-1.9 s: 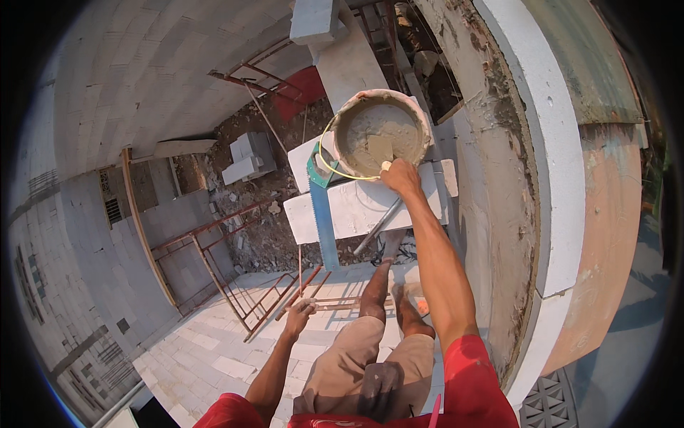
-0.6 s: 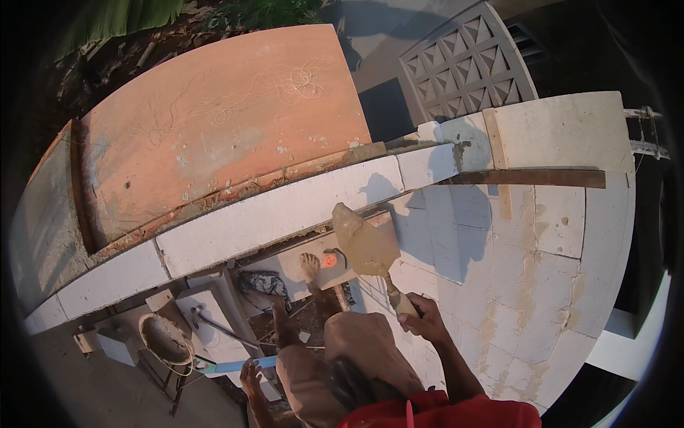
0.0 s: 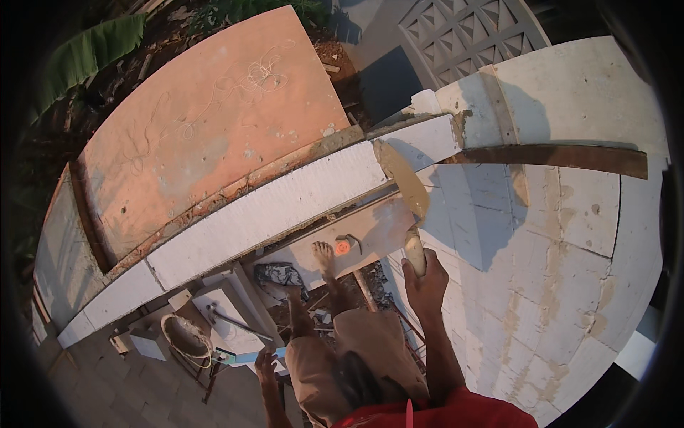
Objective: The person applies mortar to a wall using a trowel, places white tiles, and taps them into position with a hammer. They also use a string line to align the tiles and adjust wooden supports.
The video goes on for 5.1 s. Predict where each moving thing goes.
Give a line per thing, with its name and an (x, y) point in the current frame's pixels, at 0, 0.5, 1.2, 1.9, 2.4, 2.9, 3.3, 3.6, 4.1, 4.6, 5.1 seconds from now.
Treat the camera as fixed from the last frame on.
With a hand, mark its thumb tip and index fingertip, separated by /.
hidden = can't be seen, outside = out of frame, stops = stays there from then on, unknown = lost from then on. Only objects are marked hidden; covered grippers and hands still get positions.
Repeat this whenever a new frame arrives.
mortar trowel with wooden handle: (413, 205) (415, 198) (412, 194) (439, 197) (446, 198) (333, 244) (201, 330) (190, 336) (198, 337) (264, 303) (468, 175)
left hand: (267, 351)/(268, 346) (267, 350)/(268, 345) (266, 352)/(267, 346) (266, 353)/(267, 347) (267, 352)/(268, 347) (282, 351)/(285, 348) (283, 356)/(285, 352) (302, 374)/(306, 369) (303, 373)/(308, 367) (278, 368)/(281, 364) (253, 347)/(255, 342)
right hand: (407, 261)/(421, 252) (416, 247)/(419, 244) (428, 240)/(422, 246) (453, 233)/(446, 239) (461, 232)/(453, 241) (348, 302)/(353, 290) (219, 334)/(221, 320) (198, 337)/(199, 331) (203, 337)/(209, 331) (304, 337)/(306, 323) (438, 230)/(456, 223)

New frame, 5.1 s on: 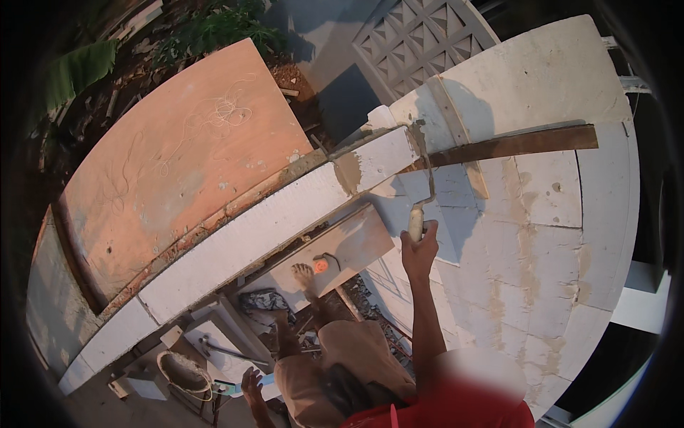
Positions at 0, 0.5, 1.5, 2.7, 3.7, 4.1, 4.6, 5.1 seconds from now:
mortar trowel with wooden handle: (427, 180) (412, 183) (398, 186) (393, 173) (373, 228) (225, 348) (192, 367) (194, 369)
left hand: (251, 372)/(251, 367) (254, 379)/(254, 374) (255, 375)/(255, 371) (253, 377)/(253, 372) (266, 375)/(267, 371) (275, 379)/(276, 376) (285, 382)/(288, 377) (349, 422)/(352, 416)
right hand: (406, 234)/(422, 226) (402, 216)/(403, 218) (405, 206)/(393, 204) (398, 184)/(382, 178) (392, 244)/(373, 243) (256, 368)/(258, 349) (214, 381)/(219, 378) (326, 290)/(332, 291)

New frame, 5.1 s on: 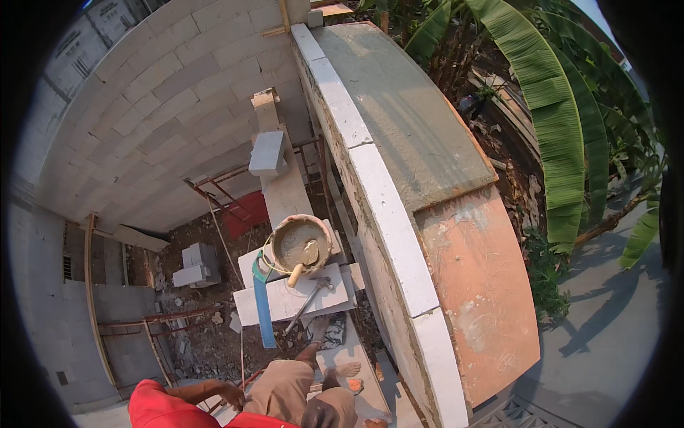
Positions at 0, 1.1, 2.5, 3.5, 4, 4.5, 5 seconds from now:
steel claw hammer: (307, 304) (307, 304) (307, 304) (307, 304) (309, 298) (313, 301) (361, 422)
long metal nail: hidden hidden hidden hidden (264, 325) (280, 350) (418, 419)
left hand: (239, 409)/(242, 409) (306, 375)/(307, 374) (304, 376)/(304, 373) (215, 353)/(216, 354) (252, 335)/(253, 331) (275, 342)/(275, 342) (417, 412)/(415, 414)
right hand: (366, 408)/(364, 411) (359, 364)/(358, 367) (372, 384)/(372, 386) (305, 327)/(312, 329) (296, 308)/(311, 316) (297, 311)/(303, 313) (337, 427)/outside

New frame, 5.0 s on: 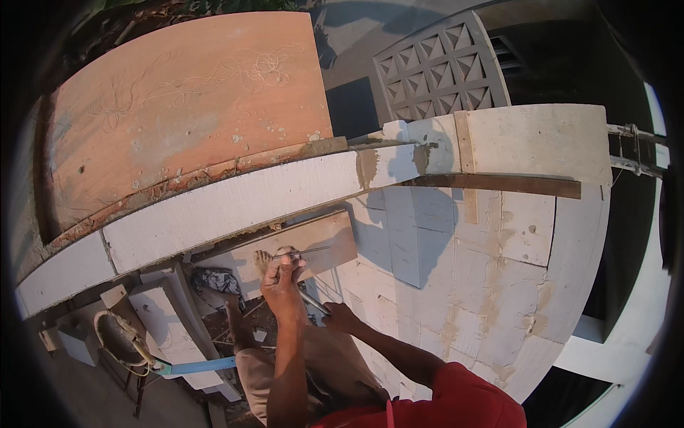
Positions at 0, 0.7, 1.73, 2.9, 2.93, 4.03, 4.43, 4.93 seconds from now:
steel claw hammer: (311, 301) (458, 289) (429, 164) (425, 171) (428, 169) (425, 163) (429, 166) (438, 160)
long metal nail: (302, 253) (414, 163) (423, 161) (425, 168) (424, 165) (425, 159) (426, 158) hidden
left hand: (284, 258)/(291, 255) (415, 162)/(415, 164) (418, 160)/(419, 161) (424, 166)/(423, 168) (425, 165)/(424, 166) (423, 159)/(422, 157) (423, 160)/(421, 158) (434, 186)/(428, 182)
right hand: (322, 319)/(328, 315) (459, 326)/(463, 324) (472, 181)/(468, 161) (473, 193)/(466, 172) (475, 192)/(469, 171) (472, 178)/(468, 161) (475, 183)/(471, 166) (479, 185)/(483, 175)

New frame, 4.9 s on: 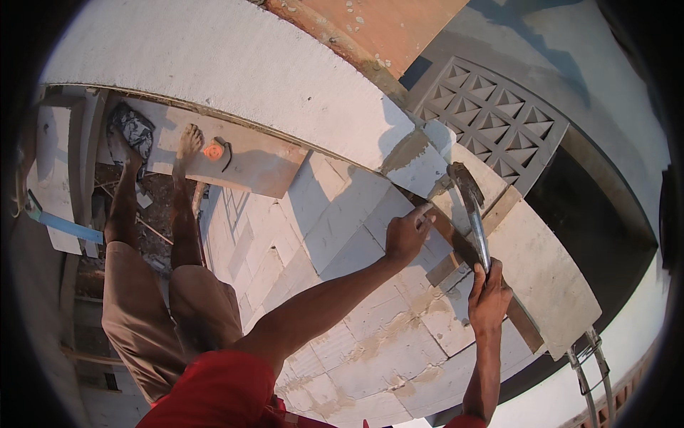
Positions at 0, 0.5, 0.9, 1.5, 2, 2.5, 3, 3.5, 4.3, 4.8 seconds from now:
steel claw hammer: (473, 216) (484, 203) (488, 200) (379, 274) (288, 298) (295, 256) (274, 252) (269, 246) (262, 238) (252, 242)
long metal nail: hidden hidden hidden (164, 238) hidden hidden hidden hidden hidden (99, 359)
left hand: (429, 219)/(426, 209) (240, 271)/(238, 264) (243, 265)/(242, 256) (163, 260)/(162, 247) (153, 363)/(148, 354) (129, 285)/(125, 274) (126, 264)/(121, 253) (123, 259)/(117, 247) (107, 264)/(101, 253) (100, 376)/(108, 358)
right hand: (477, 266)/(486, 260) (488, 255)/(497, 255) (490, 247)/(499, 255) (372, 308)/(372, 315) (291, 323)/(291, 321) (291, 284)/(289, 282) (261, 280)/(266, 273) (257, 270)/(258, 264) (249, 259)/(254, 258) (237, 272)/(248, 270)

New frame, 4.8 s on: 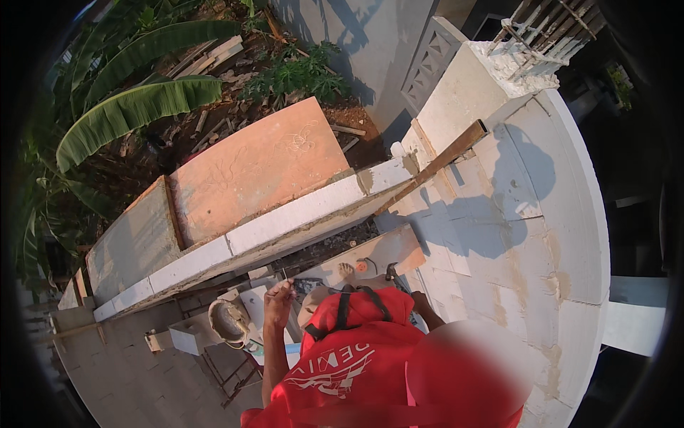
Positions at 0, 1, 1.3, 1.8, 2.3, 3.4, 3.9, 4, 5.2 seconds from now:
steel claw hammer: (399, 282) (389, 237) (397, 221) (400, 211) (405, 198) (398, 198) (406, 191) (398, 199) (408, 190)
long metal nail: (286, 278) hidden hidden (411, 163) (410, 161) (410, 160) (410, 159) (410, 158) hidden
left hand: (285, 285)/(291, 284) (404, 164)/(402, 164) (406, 163)/(402, 161) (406, 163)/(402, 159) (413, 162)/(409, 158) (414, 163)/(413, 158) (414, 162)/(412, 157) (414, 163)/(413, 159) (413, 165)/(405, 153)
right hand: (401, 305)/(411, 302) (399, 255)/(405, 251) (405, 236)/(412, 231) (409, 224)/(415, 221) (414, 214)/(423, 212) (409, 204)/(419, 205) (414, 203)/(424, 204) (412, 205)/(422, 205) (411, 209)/(419, 209)

